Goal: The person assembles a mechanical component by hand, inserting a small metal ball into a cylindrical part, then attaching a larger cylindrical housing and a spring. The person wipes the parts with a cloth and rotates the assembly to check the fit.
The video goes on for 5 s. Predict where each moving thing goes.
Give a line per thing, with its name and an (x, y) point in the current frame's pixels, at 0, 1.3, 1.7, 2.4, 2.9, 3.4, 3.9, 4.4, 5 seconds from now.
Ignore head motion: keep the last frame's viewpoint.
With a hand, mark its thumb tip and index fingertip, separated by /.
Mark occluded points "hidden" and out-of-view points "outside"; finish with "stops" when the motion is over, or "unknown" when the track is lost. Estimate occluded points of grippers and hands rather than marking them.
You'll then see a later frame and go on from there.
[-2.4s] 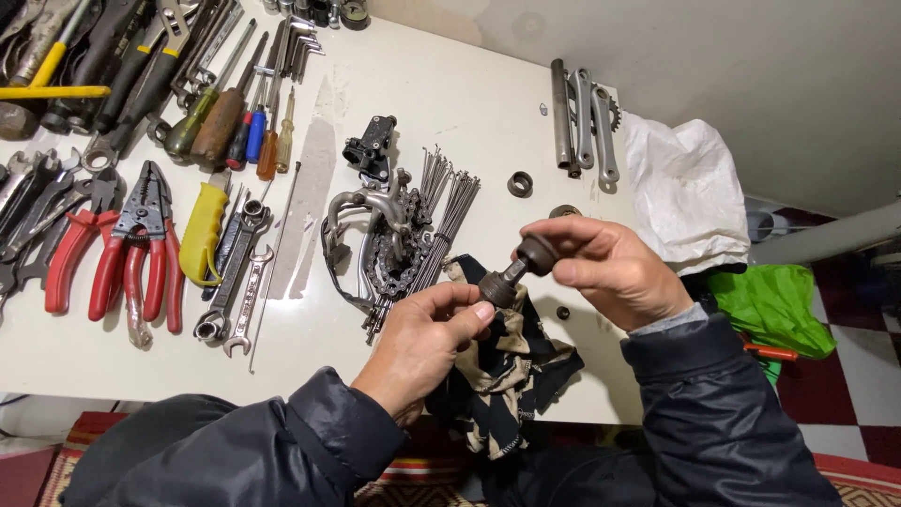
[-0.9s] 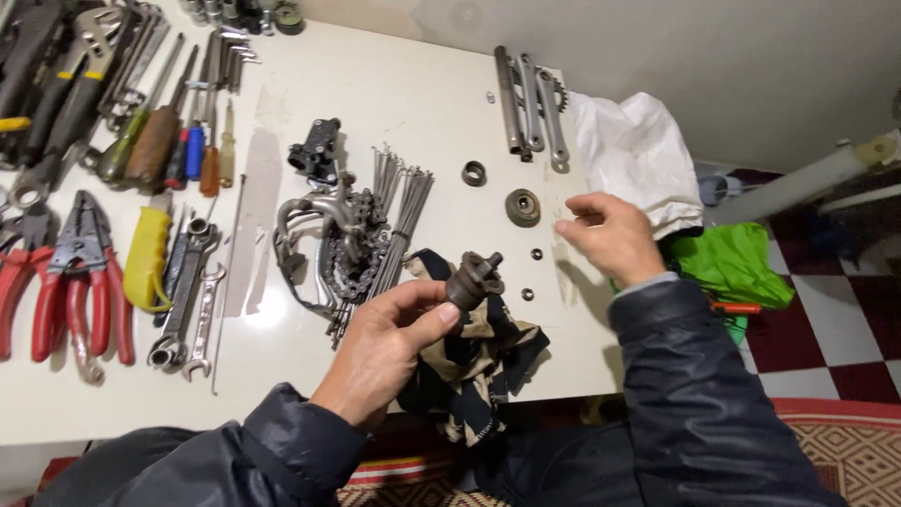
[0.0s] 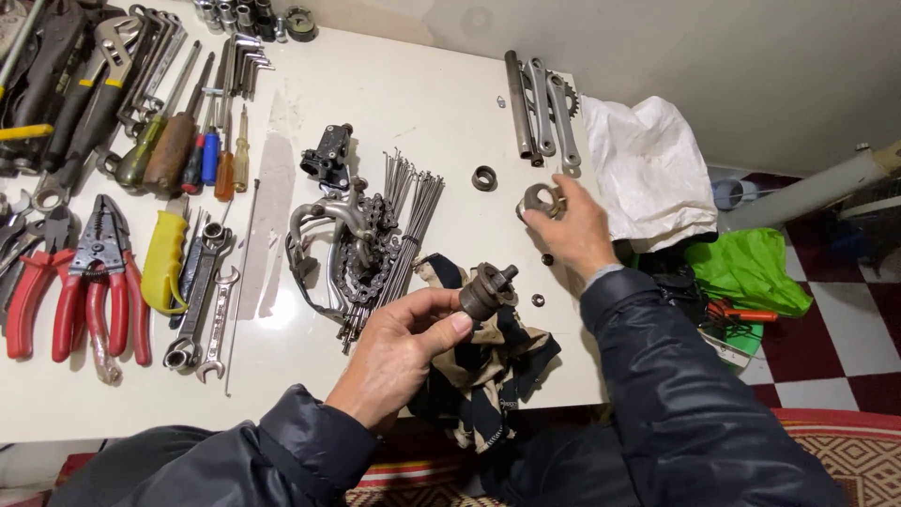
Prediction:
dark steel axle spindle: (483, 294) (488, 307) (491, 308) (490, 299) (478, 295) (479, 301) (471, 295) (468, 293) (457, 285)
large metal bearing cup: (539, 203) (503, 295) (509, 297) (531, 243) hidden hidden hidden hidden (493, 275)
small dark bearing cone ring: (494, 283) hidden hidden (506, 293) (492, 289) (491, 296) (532, 266) (512, 274) (512, 283)
left hand: (466, 322)/(475, 310) (480, 319)/(482, 303) (482, 320)/(486, 302) (473, 318)/(476, 304) (465, 316)/(466, 303) (468, 323)/(468, 311) (460, 318)/(460, 307) (456, 312)/(456, 303) (453, 308)/(457, 306)
right hand: (527, 212)/(557, 175) (514, 337)/(490, 255) (518, 341)/(496, 251) (540, 275)/(527, 208) (491, 319)/(487, 266) (498, 318)/(475, 262) (519, 288)/(524, 243) (513, 295)/(499, 247) (493, 302)/(489, 237)

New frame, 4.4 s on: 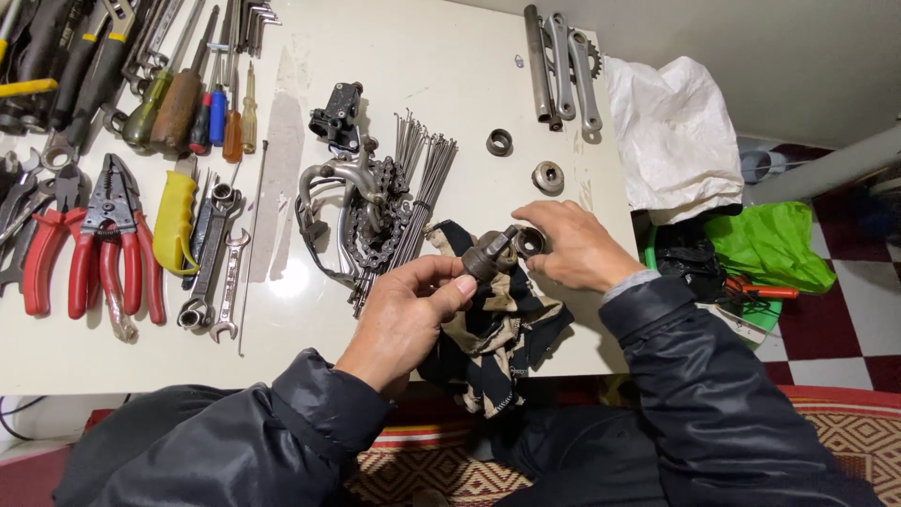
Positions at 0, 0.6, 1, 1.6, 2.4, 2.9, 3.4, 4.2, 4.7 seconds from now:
dark steel axle spindle: (483, 261) (472, 252) (448, 247) (451, 248) (449, 243) (441, 237) (445, 238) (452, 246) (454, 248)
large metal bearing cup: hidden (509, 242) (494, 256) (492, 270) (499, 269) stops
small dark bearing cone ring: (529, 241) (531, 249) (531, 249) (531, 249) (531, 242) (538, 230) (521, 256) stops
left hand: (470, 280)/(470, 271) (468, 275)/(471, 274) (483, 280)/(467, 271) (489, 271)/(487, 259) (491, 278)/(490, 240) (491, 273)/(485, 233) (496, 278)/(488, 230) (505, 292)/(486, 237) (505, 291)/(486, 237)
right hand: (528, 265)/(515, 215) (508, 271)/(505, 204) (495, 293)/(491, 204) (495, 306)/(497, 196) (522, 268)/(524, 215) (545, 263)/(535, 201) (522, 303)/(525, 231) (524, 293)/(519, 240) (524, 287)/(515, 245)

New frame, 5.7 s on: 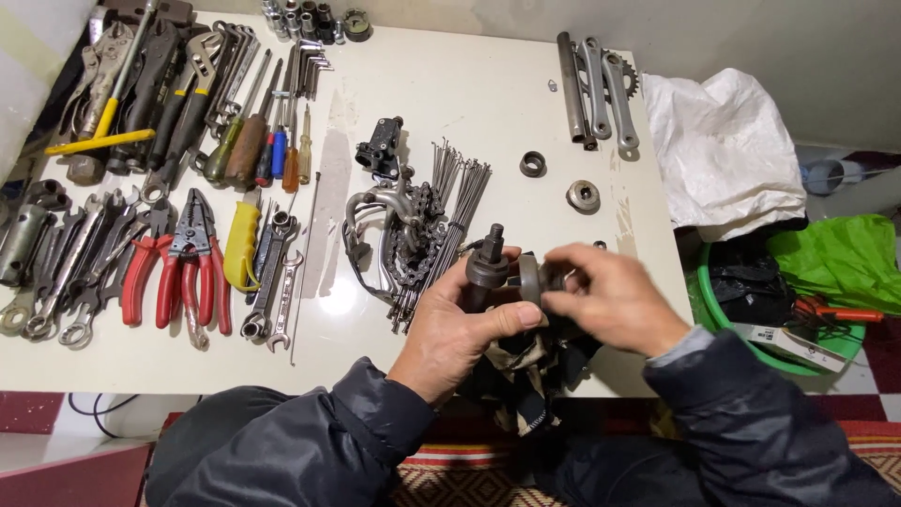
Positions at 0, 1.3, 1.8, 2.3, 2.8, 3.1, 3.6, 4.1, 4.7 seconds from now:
dark steel axle spindle: (486, 269) (535, 289) (551, 293) (556, 294) (548, 288) (543, 295) (530, 292) (533, 294) (537, 296)
large metal bearing cup: (529, 280) (539, 289) (546, 300) (546, 302) (546, 296) (539, 301) (534, 294) (532, 301) (536, 304)
small dark bearing cone ring: (553, 276) hidden hidden hidden hidden hidden hidden (591, 291) (563, 294)
left hand: (533, 313)/(519, 258) (540, 315)/(555, 300) (534, 317)/(547, 290) (530, 317)/(526, 304) (504, 289)/(527, 300) (512, 299)/(516, 311) (509, 290)/(527, 266) (511, 297)/(523, 267) (513, 299)/(527, 270)
right hand: (549, 298)/(544, 259) (549, 327)/(537, 237) (555, 344)/(538, 258) (555, 344)/(536, 266) (536, 339)/(541, 268) (532, 351)/(534, 270) (543, 348)/(537, 254) (563, 305)/(563, 269) (537, 311)/(540, 301)

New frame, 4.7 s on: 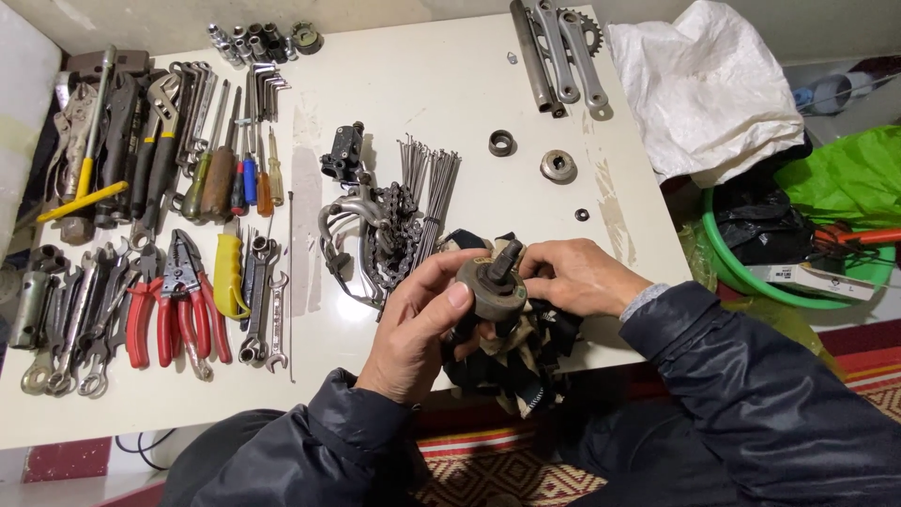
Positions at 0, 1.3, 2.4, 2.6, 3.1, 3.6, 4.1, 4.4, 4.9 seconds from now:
dark steel axle spindle: (493, 280) (508, 284) (486, 298) (488, 297) (509, 280) (510, 288) (500, 304) stops
small dark bearing cone ring: (542, 270) (519, 273) (510, 275) (510, 274) (514, 273) stops
left hand: (464, 289)/(484, 255) (499, 301)/(502, 261) (505, 310)/(497, 266) (503, 312)/(497, 266) (500, 300)/(506, 266) (519, 322)/(505, 270) (532, 333)/(510, 269) (522, 321)/(503, 266) (512, 316)/(502, 267)
right hand: (518, 292)/(522, 281) (535, 301)/(507, 247) (522, 288)/(502, 246) (523, 294)/(500, 247) (531, 304)/(503, 236) (531, 304)/(504, 253) stops

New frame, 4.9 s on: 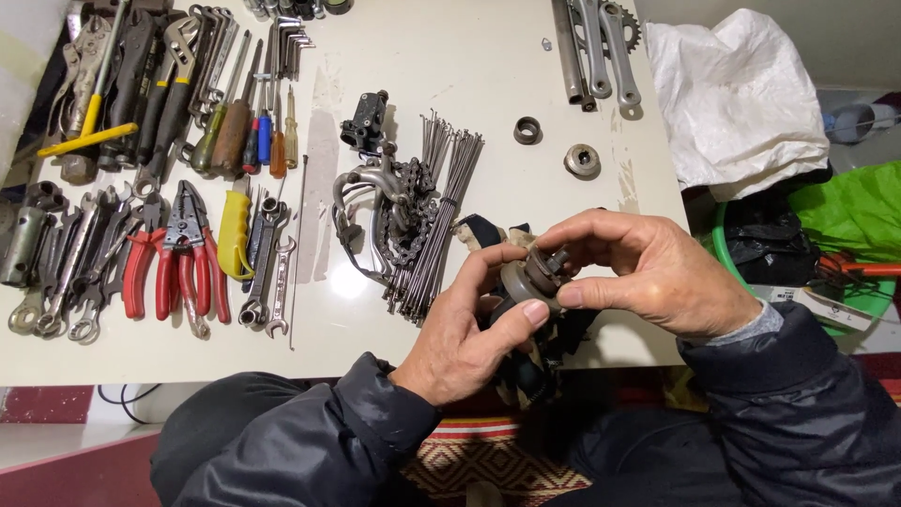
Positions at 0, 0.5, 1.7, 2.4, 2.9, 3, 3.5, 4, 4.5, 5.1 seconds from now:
dark steel axle spindle: (518, 292) (519, 304) (520, 279) (521, 275) (520, 279) (520, 278) (523, 279) (535, 284) (539, 289) (526, 295)
large metal bearing cup: (525, 287) (529, 293) (504, 282) (501, 280) (499, 283) (499, 282) (500, 285) (508, 290) (512, 295) (510, 300)
small dark bearing cone ring: (542, 269) (543, 277) (521, 275) (517, 274) (515, 274) (515, 273) (516, 274) (526, 282) (530, 288) (526, 293)
small dark axle nut: (592, 258) (592, 258) (592, 258) (592, 258) (591, 259) (591, 260) (589, 261) (575, 262) (566, 278) (548, 283)
left hand: (536, 309)/(526, 258) (552, 331)/(533, 261) (519, 278)/(530, 249) (517, 282)/(519, 256) (521, 285)/(522, 258) (519, 285)/(522, 260) (518, 287)/(521, 260) (536, 295)/(536, 265) (540, 302)/(538, 267) (547, 309)/(539, 267)
right hand: (558, 298)/(536, 246) (559, 305)/(535, 253) (537, 300)/(528, 238) (601, 264)/(601, 247) (585, 254)/(586, 248) (584, 262)/(585, 256) (589, 264)/(590, 256) (584, 280)/(571, 251) (573, 291)/(554, 268) (560, 268)/(571, 298)

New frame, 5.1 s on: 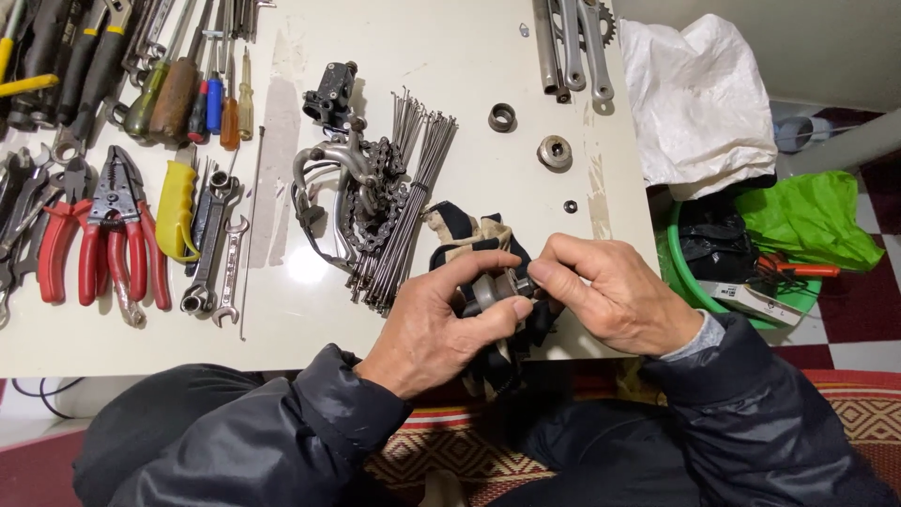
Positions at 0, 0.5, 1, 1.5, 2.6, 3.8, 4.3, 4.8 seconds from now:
right hand: (539, 261)/(548, 292) (557, 293)/(538, 263) (548, 267)/(525, 259) (538, 265)/(525, 274) (538, 264)/(546, 296) (537, 272)/(533, 285) (538, 252)/(527, 279) (540, 254)/(539, 305)

